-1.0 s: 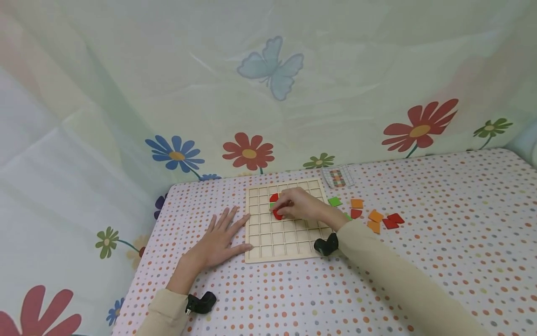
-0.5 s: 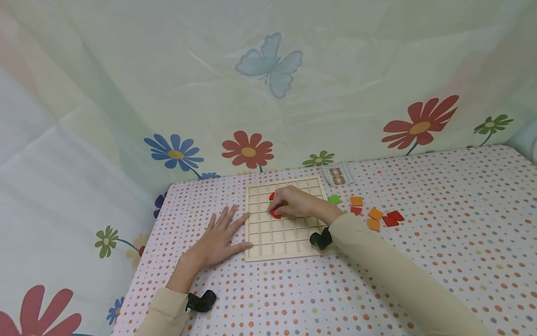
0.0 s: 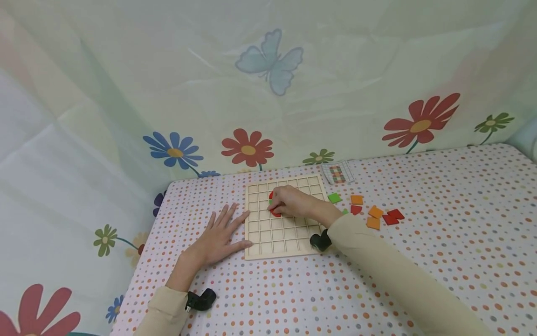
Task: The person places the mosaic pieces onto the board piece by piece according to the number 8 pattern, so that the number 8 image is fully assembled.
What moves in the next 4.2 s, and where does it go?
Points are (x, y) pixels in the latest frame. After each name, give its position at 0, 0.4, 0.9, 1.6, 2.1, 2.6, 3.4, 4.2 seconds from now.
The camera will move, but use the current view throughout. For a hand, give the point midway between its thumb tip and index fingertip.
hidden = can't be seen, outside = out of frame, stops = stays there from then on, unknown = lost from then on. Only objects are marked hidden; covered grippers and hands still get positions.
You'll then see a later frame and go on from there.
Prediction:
orange square mosaic piece: (373, 223) (373, 223) (373, 223) (373, 223) (373, 224) (373, 225) (302, 211) (286, 212)
right hand: (282, 212) (287, 213) (337, 221) (382, 230) (382, 226) (382, 227) (312, 210) (294, 210)

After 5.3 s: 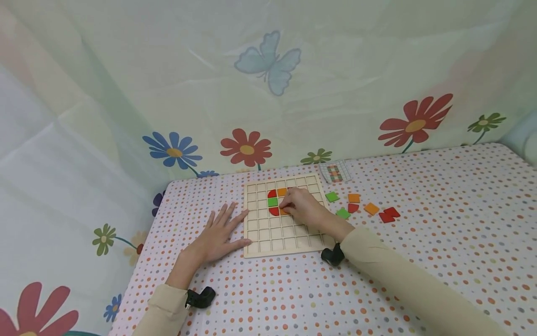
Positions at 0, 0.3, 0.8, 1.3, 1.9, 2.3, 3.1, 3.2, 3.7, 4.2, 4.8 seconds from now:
red quarter-circle mosaic piece: (345, 230) (345, 230) (345, 230) (345, 230) (345, 231) (345, 229) (317, 211) (311, 209) (298, 208) stops
right hand: (293, 210) (302, 204) (340, 225) (353, 235) (357, 234) (358, 231) (327, 209) (322, 206) (307, 205) stops

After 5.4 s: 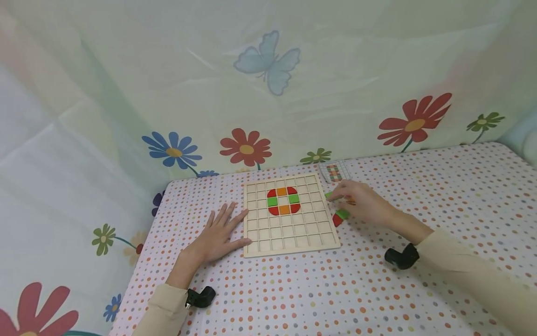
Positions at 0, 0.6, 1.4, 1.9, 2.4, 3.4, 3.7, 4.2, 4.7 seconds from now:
orange square mosaic piece: (371, 207) (370, 208) (369, 211) (312, 211) (286, 219) stops
right hand: (343, 205) (381, 209) (378, 210) (322, 210) (295, 217) (295, 219) (295, 219) (331, 211) (390, 223)

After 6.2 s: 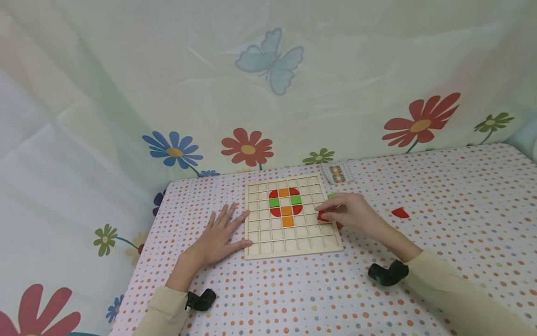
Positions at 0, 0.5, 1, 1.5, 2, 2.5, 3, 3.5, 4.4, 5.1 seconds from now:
red quarter-circle mosaic piece: (323, 216) (302, 220) stops
red quarter-circle mosaic piece: (400, 213) (400, 213) (400, 213) (400, 213) (400, 213) (400, 213) (399, 212) (401, 211) (316, 201) (277, 223)
right hand: (332, 214) (310, 217) (307, 219) (308, 220) (314, 221) (382, 218) (411, 215) (414, 214) (322, 207) (286, 222)

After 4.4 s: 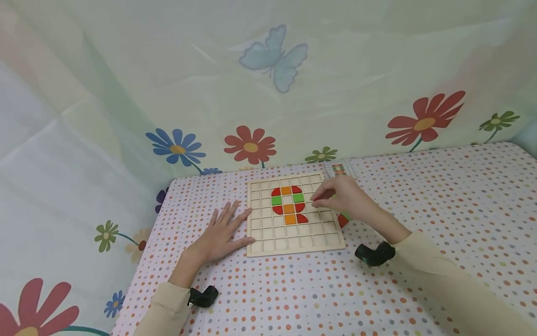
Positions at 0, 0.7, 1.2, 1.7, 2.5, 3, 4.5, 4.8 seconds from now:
red quarter-circle mosaic piece: (319, 199) (279, 221) stops
green square mosaic piece: (347, 215) (347, 215) (347, 215) (347, 215) (347, 215) (348, 214) (327, 216) (287, 228)
right hand: (325, 205) (288, 221) (288, 222) (287, 223) (314, 225) (356, 216) (335, 218) (295, 230)

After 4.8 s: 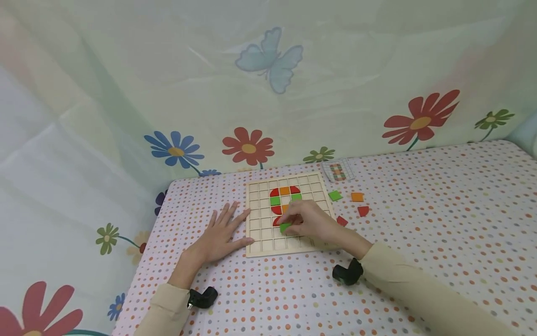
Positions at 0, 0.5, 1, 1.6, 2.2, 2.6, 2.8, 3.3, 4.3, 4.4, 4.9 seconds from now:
green square mosaic piece: (335, 195) (335, 195) (335, 195) (335, 195) (335, 196) (335, 197) (337, 197) (331, 198) (303, 230) stops
right hand: (294, 230) (286, 233) (286, 233) (294, 228) (343, 199) (344, 199) (346, 199) (340, 201) (310, 230) stops

